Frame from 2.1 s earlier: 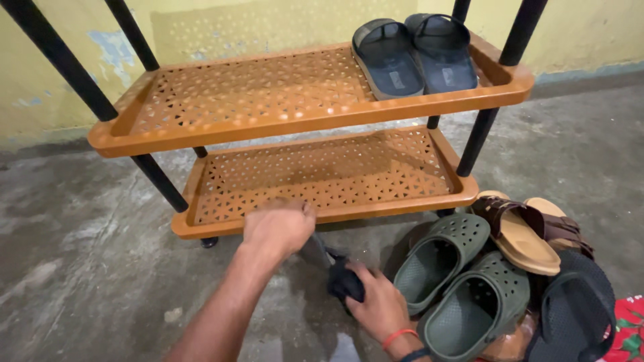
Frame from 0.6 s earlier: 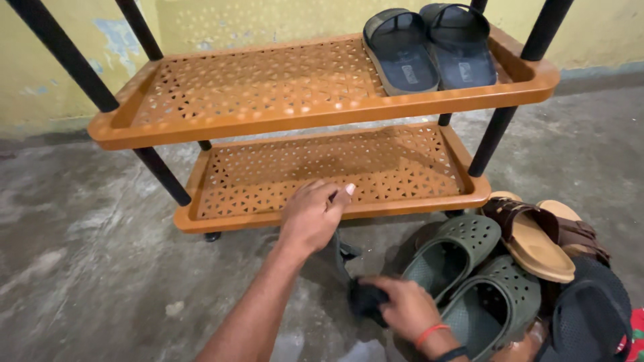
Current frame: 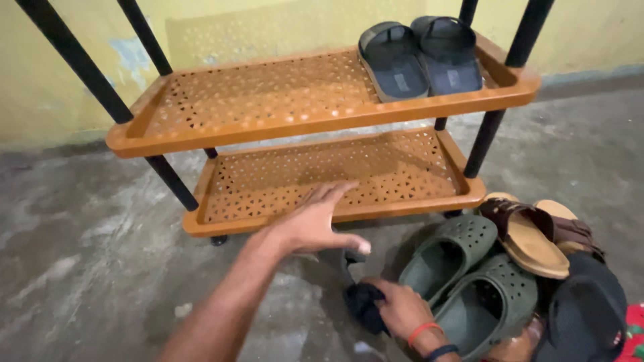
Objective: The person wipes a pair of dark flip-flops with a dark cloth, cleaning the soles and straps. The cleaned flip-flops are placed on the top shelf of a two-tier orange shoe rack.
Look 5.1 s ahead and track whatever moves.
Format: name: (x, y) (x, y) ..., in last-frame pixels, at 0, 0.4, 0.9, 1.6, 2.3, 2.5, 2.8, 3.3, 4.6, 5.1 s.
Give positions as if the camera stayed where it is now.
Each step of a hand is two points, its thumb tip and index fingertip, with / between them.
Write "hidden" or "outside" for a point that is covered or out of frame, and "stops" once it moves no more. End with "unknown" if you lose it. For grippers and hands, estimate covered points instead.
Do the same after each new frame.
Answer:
dark flip-flop: (344, 265) (342, 248) (332, 269) (334, 257) (343, 253) (341, 251) (344, 259) (361, 235) (326, 241) (307, 231)
dark cloth: (365, 306) (375, 260) (354, 250) (365, 234) (348, 299) (353, 266) (344, 297) (350, 277) (372, 227) (337, 262)
left hand: (364, 249)/(355, 190) (358, 230)/(329, 224) (360, 212)/(346, 210) (334, 171)/(354, 210) (361, 182)/(360, 221) (366, 187)/(359, 217) (372, 200)/(357, 214) (393, 225)/(375, 227) (335, 178)/(328, 186) (296, 183)/(303, 194)
right hand: (379, 304)/(367, 282) (385, 267)/(385, 249) (363, 268)/(375, 231) (371, 257)/(384, 227) (364, 310)/(344, 289) (375, 288)/(362, 257) (362, 307)/(342, 279) (365, 300)/(359, 264) (381, 251)/(391, 221) (345, 279)/(344, 249)

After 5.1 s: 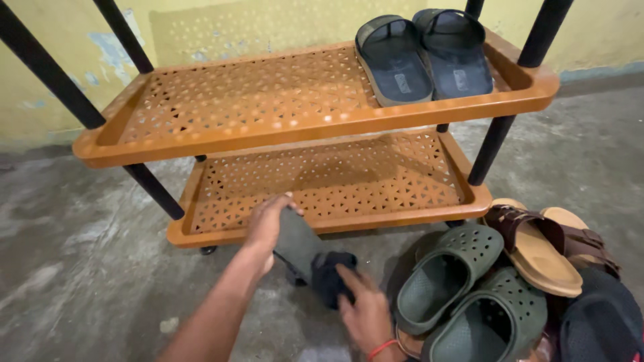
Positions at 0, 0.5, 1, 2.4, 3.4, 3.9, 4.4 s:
dark flip-flop: (300, 246) (320, 244) (324, 247) (320, 256) (324, 250) stops
dark cloth: (333, 278) (344, 284) (354, 252) (346, 282) (351, 270) (350, 281) (346, 280)
left hand: (287, 193)/(295, 205) (304, 202)/(289, 209) (330, 217)/(323, 220) (324, 203)/(332, 206) (327, 195)/(337, 197) (321, 200)/(330, 201) (321, 203)/(331, 202)
right hand: (341, 296)/(341, 264) (345, 292)/(343, 258) (371, 278)/(372, 243) (361, 294)/(354, 264) (353, 284)/(353, 257) (367, 297)/(357, 274) (359, 294)/(354, 272)

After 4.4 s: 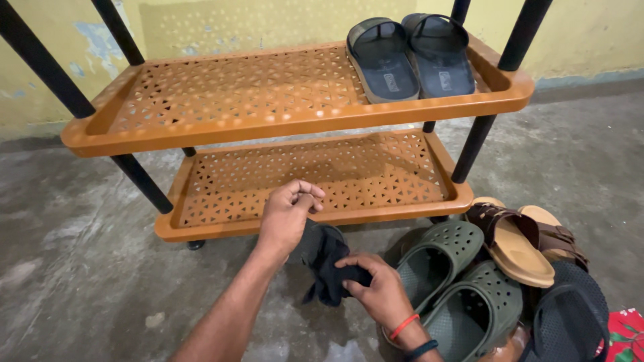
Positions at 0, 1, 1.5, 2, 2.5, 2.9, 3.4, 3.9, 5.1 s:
dark flip-flop: (310, 244) (312, 245) (318, 245) (316, 246) (321, 252) (323, 252) (333, 256) (332, 261) (322, 254)
dark cloth: (334, 274) (327, 272) (348, 304) (345, 293) (374, 247) (368, 266) (388, 242) (371, 261) (369, 260)
left hand: (310, 199)/(320, 198) (308, 193)/(318, 195) (303, 193)/(311, 192) (305, 189)/(311, 191) (314, 192)/(319, 196) (317, 194)/(323, 200) (337, 202)/(340, 206) (337, 203)/(341, 207) (321, 202)/(324, 204)
right hand: (346, 287)/(342, 266) (347, 305)/(336, 270) (366, 324)/(354, 290) (358, 298)/(362, 266) (387, 292)/(385, 266) (374, 281)/(379, 271) (384, 290)/(396, 264) (368, 297)/(373, 282) (374, 293)/(394, 261)

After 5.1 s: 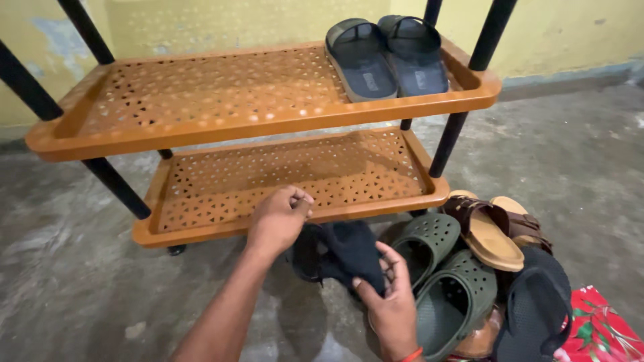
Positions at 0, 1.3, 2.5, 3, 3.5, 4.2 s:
dark flip-flop: (307, 251) (301, 269) (339, 242) (313, 221) (303, 232) (325, 244)
dark cloth: (352, 255) (323, 275) (342, 276) (345, 251) (334, 264) (348, 266)
left hand: (304, 200)/(308, 203) (322, 208)/(327, 210) (362, 261)/(346, 210) (334, 222)/(307, 201) (327, 230)/(299, 209) (345, 248)/(321, 216)
right hand: (358, 287)/(376, 255) (333, 289)/(328, 263) (359, 277)/(364, 258) (367, 259)/(358, 238) (344, 275)/(345, 252) (344, 271)/(352, 235)

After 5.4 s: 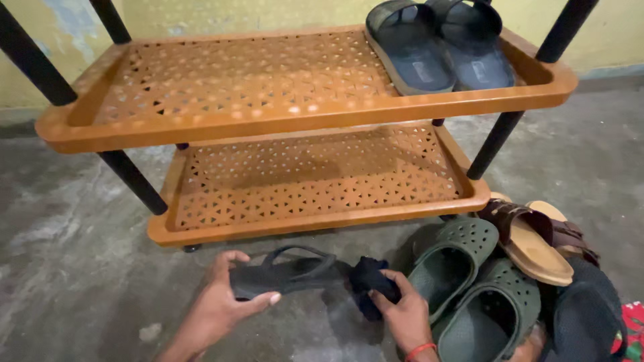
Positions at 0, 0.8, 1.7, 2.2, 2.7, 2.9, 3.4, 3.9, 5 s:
dark flip-flop: (290, 275) (286, 265) (279, 272) (270, 265) (274, 281) (276, 278) (280, 282) (271, 281) (292, 283)
dark cloth: (372, 286) (366, 286) (340, 296) (327, 291) (381, 258) (379, 258) (337, 325) (331, 314) (344, 291)
left hand: (274, 297)/(242, 259) (260, 267)/(246, 245) (250, 270)/(237, 256) (248, 274)/(236, 249) (230, 277)/(215, 256) (240, 272)/(221, 245) (299, 311)/(293, 288) (299, 319)/(292, 299) (287, 328)/(284, 305)
right hand: (374, 295)/(382, 276) (368, 296)/(376, 265) (345, 316)/(345, 286) (339, 305)/(346, 277) (387, 273)/(405, 250) (377, 281)/(395, 251) (356, 330)/(348, 302) (354, 301)/(355, 284) (356, 302)/(357, 287)

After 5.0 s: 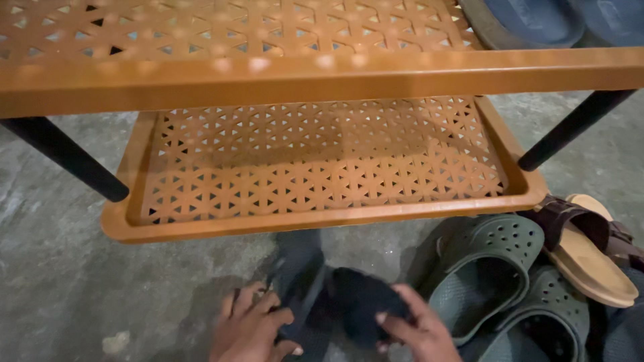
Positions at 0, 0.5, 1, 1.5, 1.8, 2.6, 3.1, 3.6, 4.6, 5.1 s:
dark flip-flop: (300, 292) (287, 296) (311, 300) (320, 293) (325, 295) (317, 287) (315, 293) (300, 289) (301, 288) (307, 288)
dark cloth: (366, 305) (370, 296) (376, 302) (404, 274) (351, 344) (393, 272) (402, 269) (402, 260) (328, 335) (329, 331)
left hand: (295, 353)/(289, 319) (311, 346)/(313, 313) outside/(283, 272) (294, 334)/(292, 281) (295, 328)/(298, 294) (292, 324)/(290, 290) (305, 343)/(277, 267) (290, 317)/(278, 287) (286, 305)/(274, 275) (270, 328)/(294, 286)
right hand: (382, 320)/(381, 299) (390, 304)/(387, 284) (396, 307)/(389, 288) (440, 298)/(418, 260) (371, 361)/(351, 324) (402, 284)/(400, 272) (407, 287)/(411, 275) (395, 289)/(404, 273) (366, 352)/(344, 337) (361, 358)/(337, 322)

